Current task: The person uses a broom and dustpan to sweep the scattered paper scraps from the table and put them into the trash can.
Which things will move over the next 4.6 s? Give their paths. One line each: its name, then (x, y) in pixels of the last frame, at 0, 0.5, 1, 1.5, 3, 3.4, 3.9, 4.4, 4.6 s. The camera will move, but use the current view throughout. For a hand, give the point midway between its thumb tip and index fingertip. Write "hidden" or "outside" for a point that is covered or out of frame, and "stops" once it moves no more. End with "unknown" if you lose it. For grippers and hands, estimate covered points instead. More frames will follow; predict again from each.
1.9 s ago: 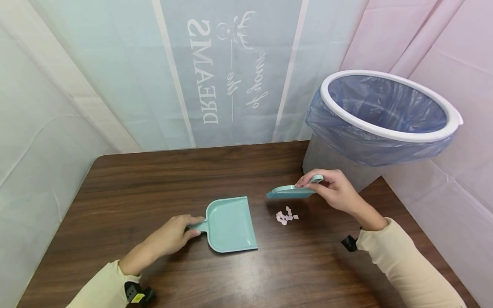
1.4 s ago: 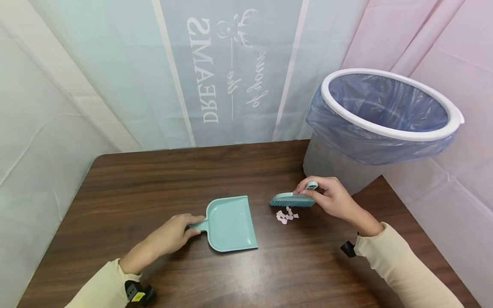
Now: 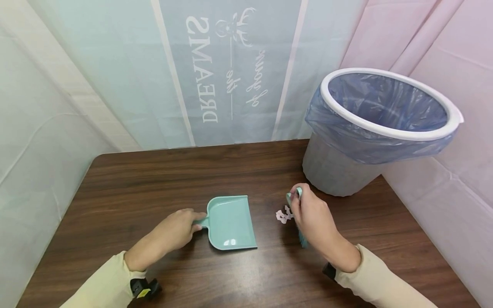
small teal hand broom: (297, 216) (270, 217) (255, 219) (253, 216) (255, 219) (266, 216) (295, 214) (329, 215) (354, 217)
pile of pink paper scraps: (284, 215) (261, 219) (242, 222) (233, 223) stops
right hand: (299, 194) (274, 193) (258, 195) (262, 192) (267, 196) (279, 192) (313, 190) (355, 190) (381, 192)

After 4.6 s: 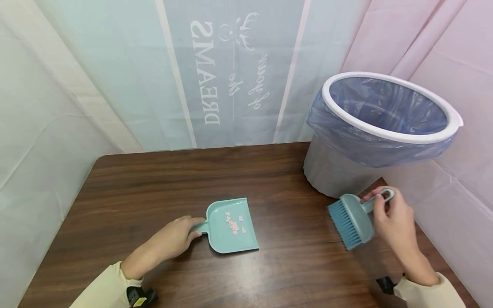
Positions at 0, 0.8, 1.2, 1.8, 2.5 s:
mint green dustpan: (230, 226) (232, 212) (233, 190) (245, 138) (279, 79)
small teal hand broom: (355, 219) (371, 220) stops
pile of pink paper scraps: (234, 224) (235, 211) (236, 188) (250, 138) (284, 80)
left hand: (205, 230) (207, 218) (205, 193) (213, 135) (245, 73)
right hand: (382, 194) (406, 196) (404, 196) stops

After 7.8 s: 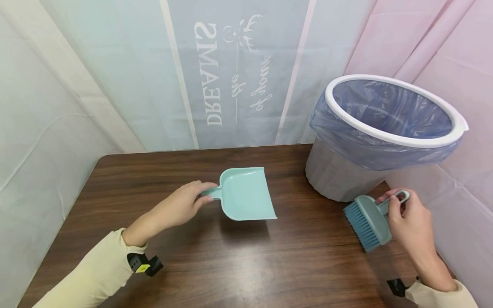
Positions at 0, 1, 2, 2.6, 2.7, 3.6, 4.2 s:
mint green dustpan: (246, 194) (240, 216) (243, 216) (243, 216) stops
small teal hand broom: (371, 221) (370, 222) (310, 204) (255, 212) (254, 216) (250, 218) (251, 218)
left hand: (218, 196) (216, 216) (219, 216) (222, 216) (223, 216) stops
right hand: (399, 196) (395, 197) (320, 195) (262, 228) (255, 235) (235, 253) (235, 252)

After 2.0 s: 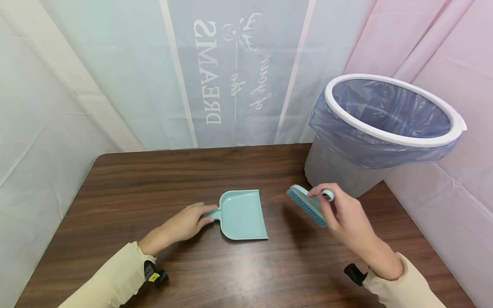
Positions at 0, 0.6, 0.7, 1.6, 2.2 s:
small teal hand broom: (310, 204) (254, 211) (254, 215) (249, 217) (250, 217)
right hand: (320, 194) (261, 227) (254, 234) (234, 252) (234, 251)

